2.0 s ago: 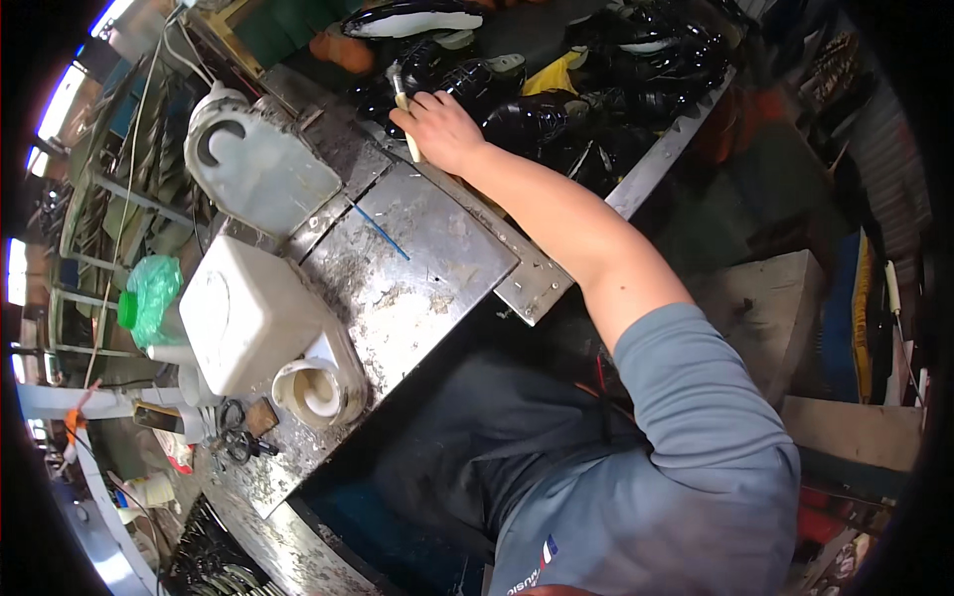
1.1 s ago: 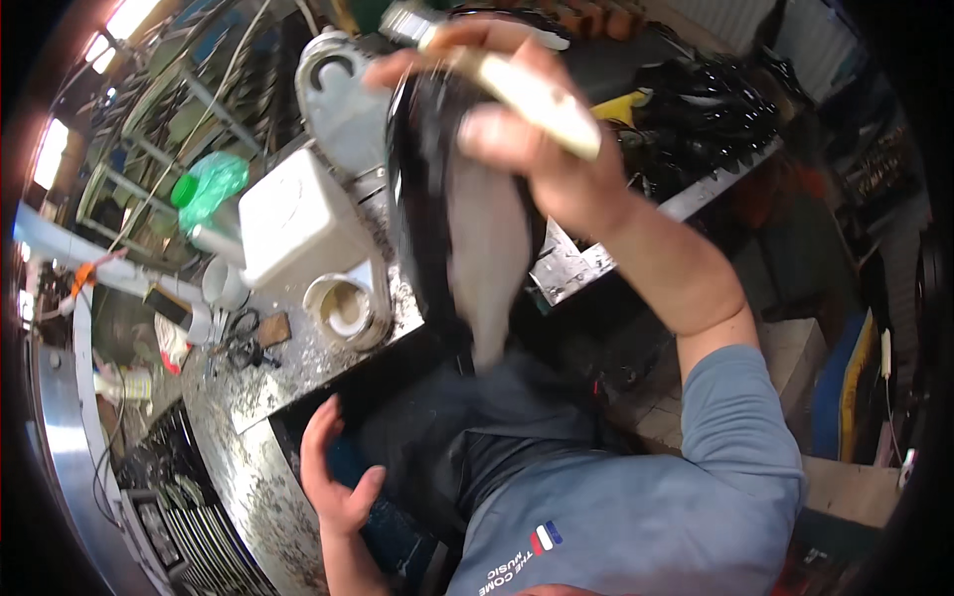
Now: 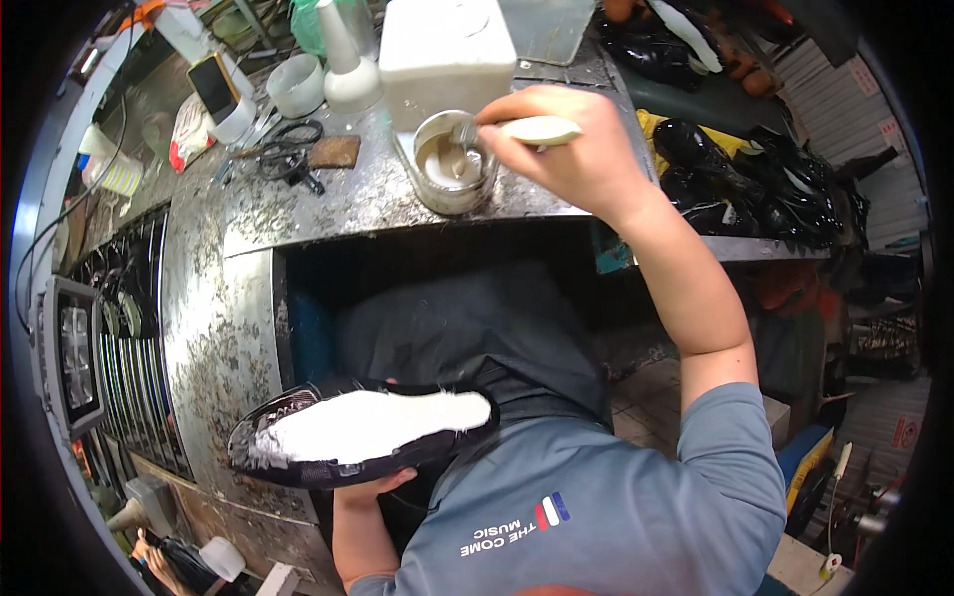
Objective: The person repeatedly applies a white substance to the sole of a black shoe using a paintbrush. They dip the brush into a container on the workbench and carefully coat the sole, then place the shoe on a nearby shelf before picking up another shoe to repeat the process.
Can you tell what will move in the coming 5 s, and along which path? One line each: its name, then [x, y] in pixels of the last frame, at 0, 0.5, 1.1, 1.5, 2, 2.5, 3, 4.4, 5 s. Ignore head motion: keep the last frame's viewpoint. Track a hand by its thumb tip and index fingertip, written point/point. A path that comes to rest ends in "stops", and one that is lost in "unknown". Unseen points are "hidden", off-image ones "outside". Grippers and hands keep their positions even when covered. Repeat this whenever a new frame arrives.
paintbrush with cream handle: [519, 133] [530, 176] [494, 286] [518, 361] [550, 419] [553, 441] [515, 400] [503, 385] [511, 149]
glossy black shoe with white underside: [362, 434] [403, 440] [394, 430] [374, 417] [363, 401] [369, 405] [378, 390] [389, 408] [383, 403]
left hand: [417, 479]/[370, 404] [370, 443]/[354, 431] [391, 480]/[407, 464] [356, 436]/[364, 421] [315, 383]/[304, 349] [349, 372]/[293, 327] [433, 438]/[395, 374] [381, 458]/[411, 386] [359, 436]/[367, 375]
right hand: [483, 142]/[488, 127] [506, 189]/[505, 163] [470, 309]/[456, 283] [493, 389]/[477, 367] [527, 447]/[498, 427] [548, 469]/[513, 449] [506, 418]/[458, 400] [478, 398]/[459, 392] [495, 153]/[495, 140]

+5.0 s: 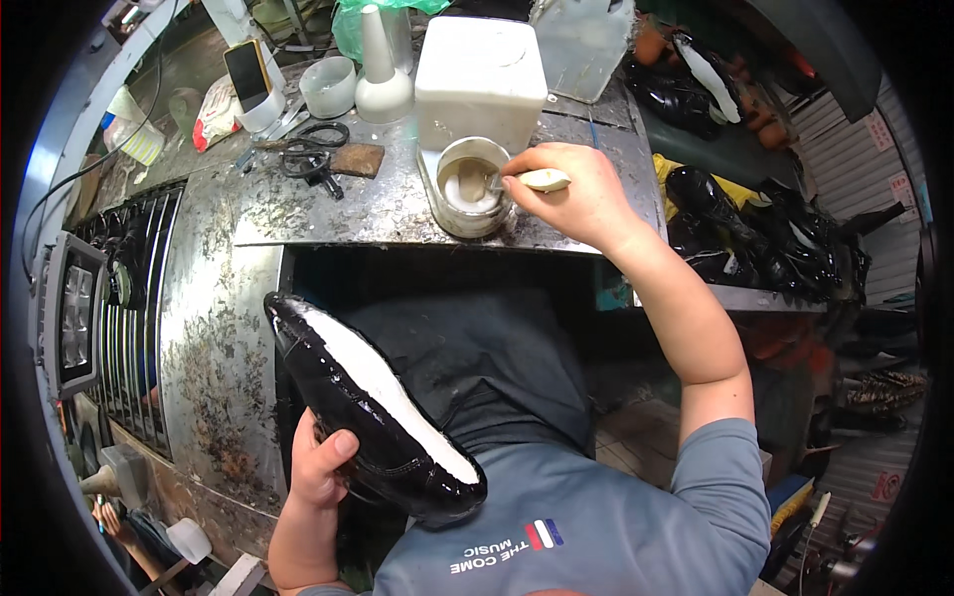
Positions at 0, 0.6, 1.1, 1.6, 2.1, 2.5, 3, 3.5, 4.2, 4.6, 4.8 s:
paintbrush with cream handle: [529, 180] [541, 191] [493, 346] [501, 388] [539, 440] [530, 440] [468, 400] [433, 386] [518, 269] [536, 254] [533, 247]
glossy black shoe with white underside: [376, 411] [365, 417] [376, 418] [368, 413] [362, 407] [386, 416] [365, 451] [375, 470] [307, 406] [176, 350] [164, 342]
left hand: [349, 440]/[362, 383] [325, 437]/[344, 378] [341, 440]/[359, 379] [329, 425]/[356, 377] [299, 387]/[342, 362] [327, 369]/[383, 344] [394, 361]/[469, 354] [459, 377]/[537, 389] [274, 434]/[299, 367] [170, 350]/[141, 325] [145, 306]/[122, 292]
right hand: [514, 182]/[515, 170] [522, 191]/[522, 173] [461, 366]/[452, 339] [458, 408]/[446, 391] [494, 459]/[483, 450] [486, 461]/[465, 453] [419, 458]/[406, 453] [425, 434]/[422, 428] [539, 275]/[513, 252] [545, 254]/[527, 241] [539, 248]/[525, 236]

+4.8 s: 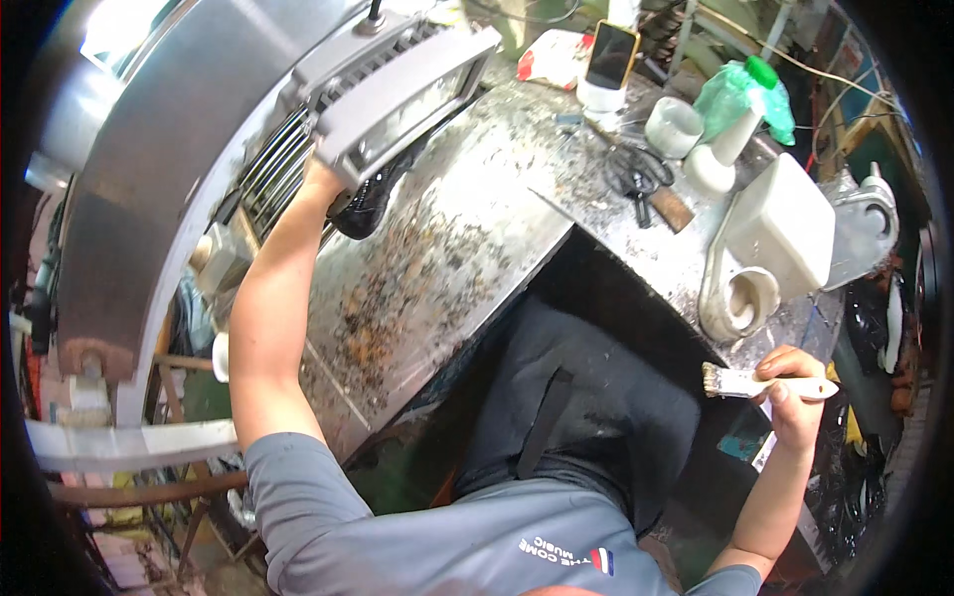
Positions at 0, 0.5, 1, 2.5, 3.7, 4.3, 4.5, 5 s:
paintbrush with cream handle: [768, 386] [775, 406] [775, 405] hidden [773, 324] [781, 350] [785, 366] [724, 443]
glossy black shoe with white underside: [831, 420] [831, 420] [831, 420] hidden [532, 430] [525, 444] [573, 468] [592, 456]
left hand: [378, 155]/[358, 124] [383, 118]/[360, 102] [377, 116]/[371, 100] [611, 423]/[630, 392] [505, 489]/[568, 422] [573, 423]/[580, 387] [571, 433]/[582, 405] [557, 467]/[604, 481]
right hand: [775, 392]/[763, 373] [778, 409]/[770, 396] [769, 407]/[770, 384] unknown

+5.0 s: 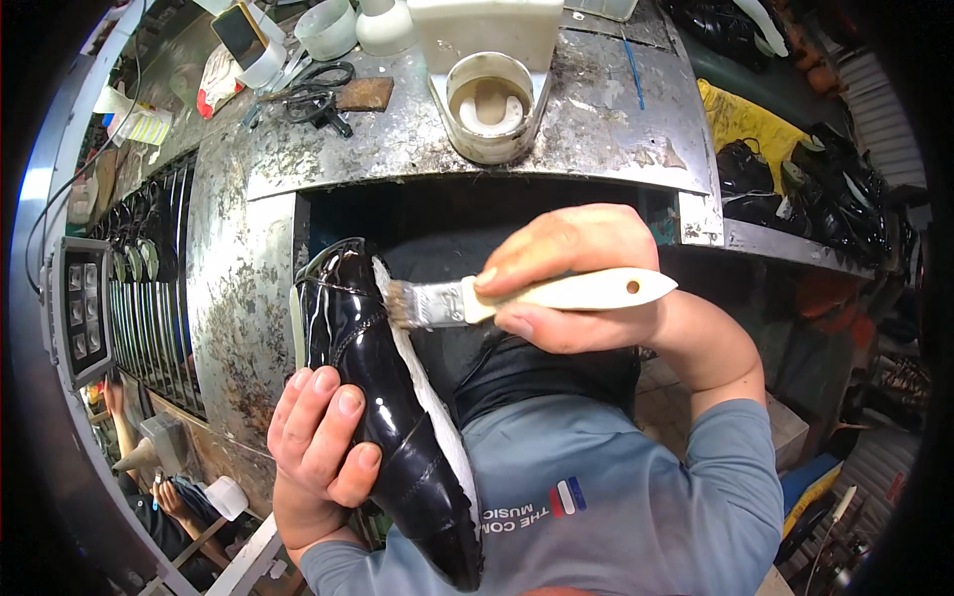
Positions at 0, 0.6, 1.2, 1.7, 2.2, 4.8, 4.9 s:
paintbrush with cream handle: [525, 295] [535, 365] [572, 456] [560, 478] [524, 378] stops
glossy black shoe with white underside: [395, 405] [367, 402] [351, 384] [355, 391] [346, 362] [375, 366] [374, 369]
left hand: [371, 437]/[373, 443] [360, 419]/[356, 423] [343, 346]/[312, 320] [395, 362]/[341, 307] [449, 455]/[409, 345] [334, 379]/[382, 338] [331, 376]/[380, 337]
right hand: [501, 322]/[489, 287] [504, 390]/[491, 367] [547, 481]/[522, 457] [545, 497]/[512, 482] [496, 389]/[446, 369] [475, 394]/[465, 381] [479, 400]/[471, 387]

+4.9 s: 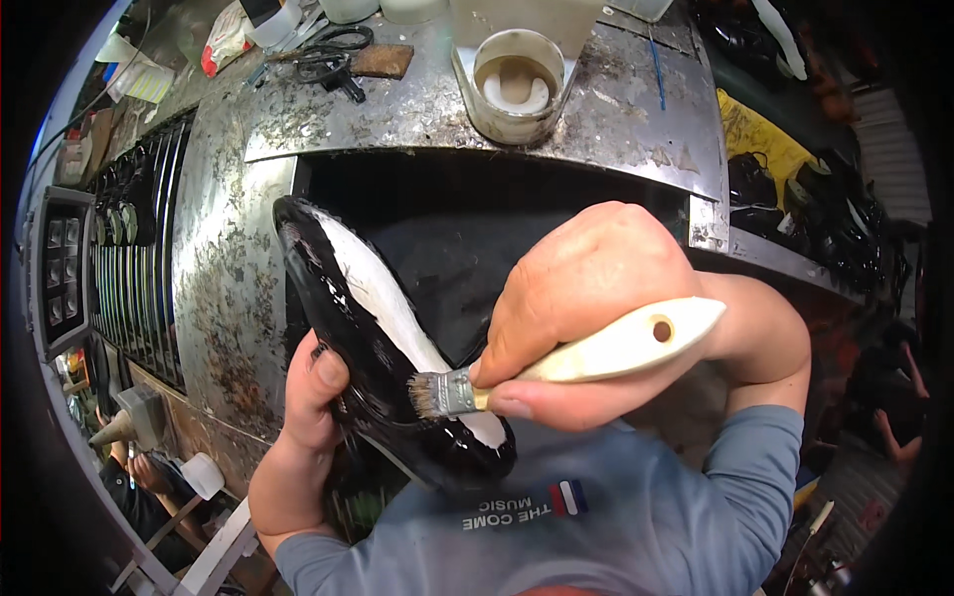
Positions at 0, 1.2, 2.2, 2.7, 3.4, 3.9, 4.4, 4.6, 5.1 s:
paintbrush with cream handle: [558, 365] [549, 360] [642, 282] [676, 225] [665, 238] [767, 122] [772, 101] [852, 135] hidden
glossy black shoe with white underside: [388, 349] [381, 407] [363, 369] [158, 254] [157, 201] hidden hidden hidden hidden
glossy black shoe with white underside: hidden hidden hidden hidden hidden hidden hidden [811, 138] [714, 350]
left hand: [327, 354]/[378, 314] [438, 295]/[517, 303] [296, 371]/[366, 305] [146, 273]/[126, 265] [156, 194]/[136, 205] [196, 301]/[167, 291] [369, 347]/[351, 326] [394, 332]/[378, 310] [559, 409]/[566, 214]
right hand: [501, 388]/[494, 374] [465, 417]/[461, 420] [686, 324]/[624, 260] [711, 232]/[674, 210] [656, 249]/[640, 212] [744, 125]/[763, 108] [765, 116]/[772, 89] [836, 125]/[853, 117] unknown

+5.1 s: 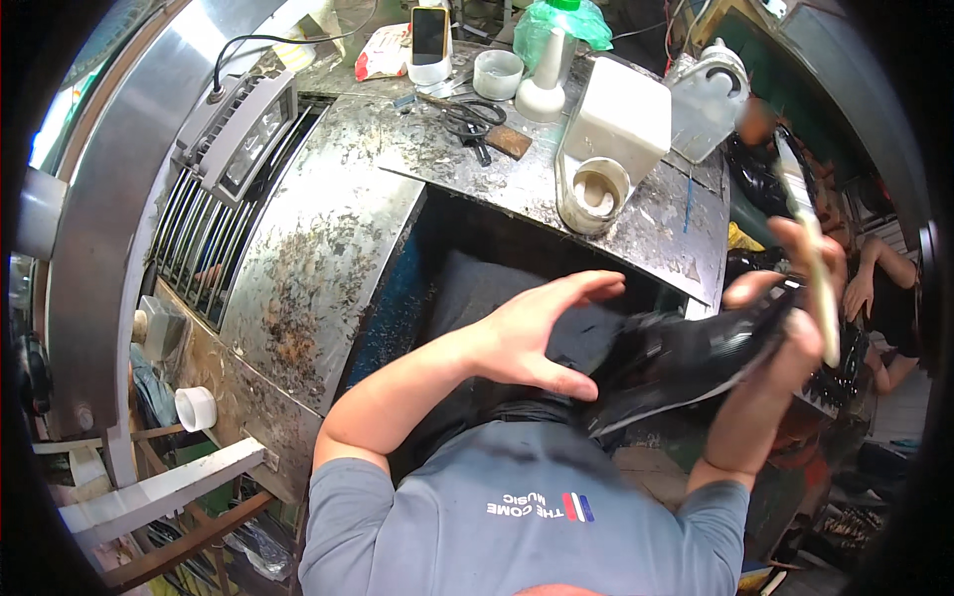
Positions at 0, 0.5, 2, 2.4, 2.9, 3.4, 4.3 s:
paintbrush with cream handle: [811, 246] [691, 219] [638, 291] [641, 293] [660, 369] [667, 374] [664, 313]
glossy black shoe with white underside: [689, 358] [475, 356] [507, 321] [504, 320] [482, 307] [471, 315] [489, 310]
left hand: [589, 393]/[619, 276] [459, 414]/[494, 326] [473, 353]/[525, 338] [469, 346]/[522, 329] [448, 280]/[468, 251] [467, 287]/[450, 216] [506, 417]/[519, 344]
right hand: [798, 315]/[810, 229] [664, 207]/[664, 200] [616, 299]/[618, 269] [618, 298]/[611, 278] [634, 381]/[627, 353] [650, 393]/[642, 362] [631, 319]/[622, 288]

